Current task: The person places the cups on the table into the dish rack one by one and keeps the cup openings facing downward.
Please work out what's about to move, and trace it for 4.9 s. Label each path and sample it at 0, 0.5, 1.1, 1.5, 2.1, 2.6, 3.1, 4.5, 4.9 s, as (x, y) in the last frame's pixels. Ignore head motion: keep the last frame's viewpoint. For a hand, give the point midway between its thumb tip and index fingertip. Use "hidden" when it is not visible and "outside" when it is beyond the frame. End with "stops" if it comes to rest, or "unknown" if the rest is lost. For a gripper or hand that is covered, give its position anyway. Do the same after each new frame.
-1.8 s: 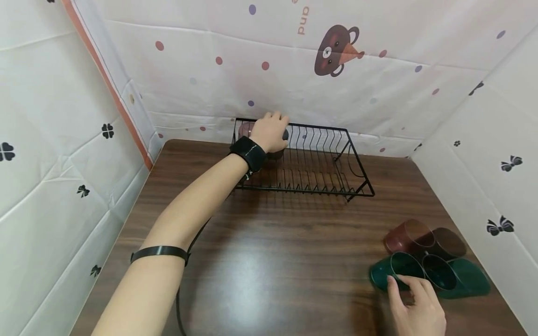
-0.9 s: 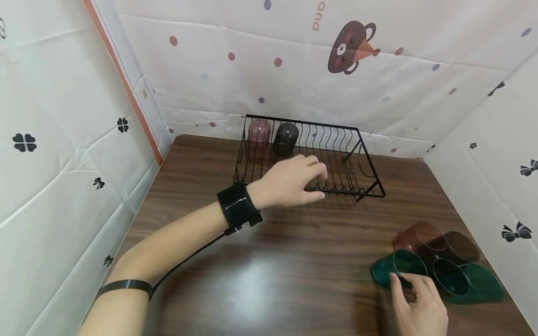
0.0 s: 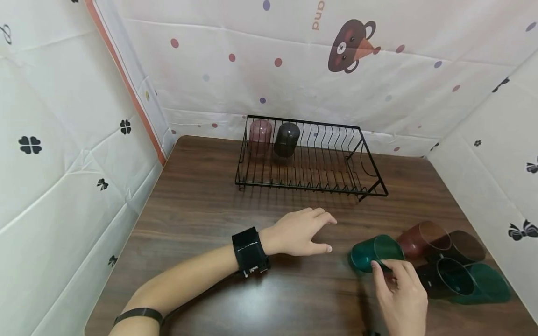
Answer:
teal plastic cup: (376, 254) (352, 241) (319, 237) (312, 237) (304, 231) (301, 231) (300, 232) (307, 217) (302, 209)
left hand: (337, 238) (329, 239) (318, 242) (315, 245) (303, 236) (300, 231) (303, 229) (317, 214) (311, 204)
right hand: (381, 268) (356, 257) (322, 256) (315, 256) (319, 253) (321, 238) (310, 241) (320, 241) (322, 245)

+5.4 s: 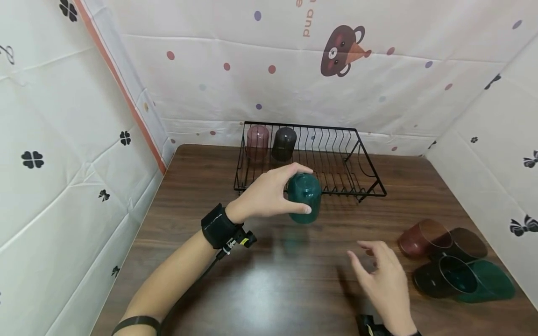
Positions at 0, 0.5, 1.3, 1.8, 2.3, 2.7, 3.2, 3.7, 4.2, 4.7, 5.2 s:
teal plastic cup: (304, 197) (304, 170) (311, 154) (315, 148) (314, 145) (310, 145) (312, 143) (313, 141) (308, 142) (301, 143) (301, 143)
smoky black plastic cup: (445, 277) (445, 277) (445, 277) (445, 277) (445, 277) (445, 277) (437, 275) (430, 271) (384, 250) (352, 234) (330, 231)
left hand: (313, 191) (313, 161) (321, 148) (320, 145) (318, 135) (314, 132) (319, 133) (323, 138) (336, 148) (331, 189) (318, 218)
right hand: (357, 252) (436, 270) (450, 288) (451, 288) (451, 286) (449, 285) (448, 284) (439, 278) (389, 258) (358, 244) (335, 243)

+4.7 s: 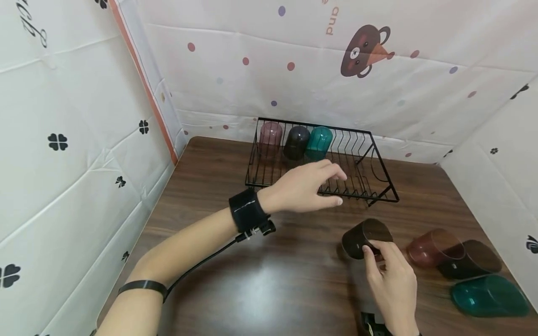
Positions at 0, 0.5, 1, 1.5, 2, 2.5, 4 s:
smoky black plastic cup: (367, 239) (345, 234) (319, 231) (315, 232) (313, 228) (312, 223) (305, 222)
left hand: (347, 192) (331, 220) (327, 236) (323, 243) (318, 240) (311, 227) (308, 215)
right hand: (370, 249) (347, 246) (323, 251) (320, 241) (319, 229) (328, 225) (317, 234)

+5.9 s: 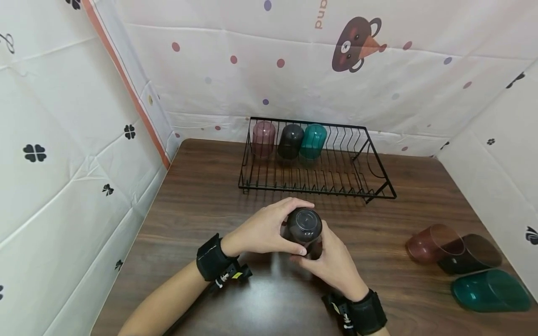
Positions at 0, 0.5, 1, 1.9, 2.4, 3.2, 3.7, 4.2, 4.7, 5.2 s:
smoky black plastic cup: (303, 231) (296, 214) (287, 191) (268, 156) (264, 152) (265, 156) (266, 161) (265, 163) stops
left hand: (313, 230) (305, 212) (293, 185) (275, 148) (271, 145) (272, 149) (273, 157) (272, 160) stops
right hand: (300, 240) (303, 240) (308, 239) (434, 238) (444, 242) (443, 249) stops

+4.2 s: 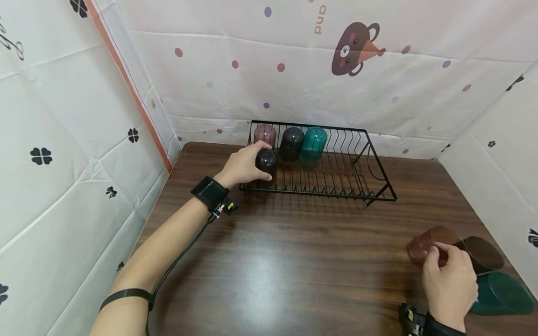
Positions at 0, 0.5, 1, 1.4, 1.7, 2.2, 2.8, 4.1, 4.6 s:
pink plastic cup: (432, 244) (432, 244) (432, 244) (432, 244) (432, 243) (425, 241) (402, 234) (326, 219) (302, 223)
left hand: (272, 162) (270, 164) (270, 165) (271, 163) (271, 162) (270, 161) (272, 172) (303, 228) (302, 229)
right hand: (445, 251) (446, 252) (446, 251) (445, 251) (445, 251) (438, 249) (410, 240) (329, 229) (307, 236)

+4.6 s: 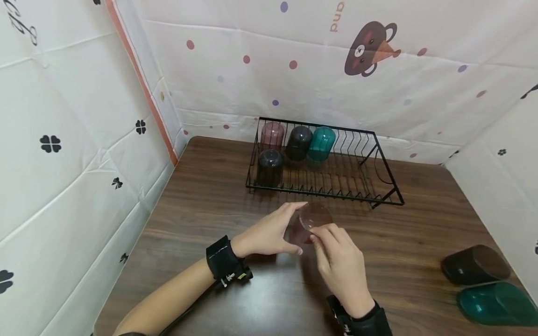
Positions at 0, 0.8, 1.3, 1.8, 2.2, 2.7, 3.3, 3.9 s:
left hand: (308, 229) (310, 234) (310, 237) (308, 237) (307, 235) (302, 229) (297, 224) (297, 222)

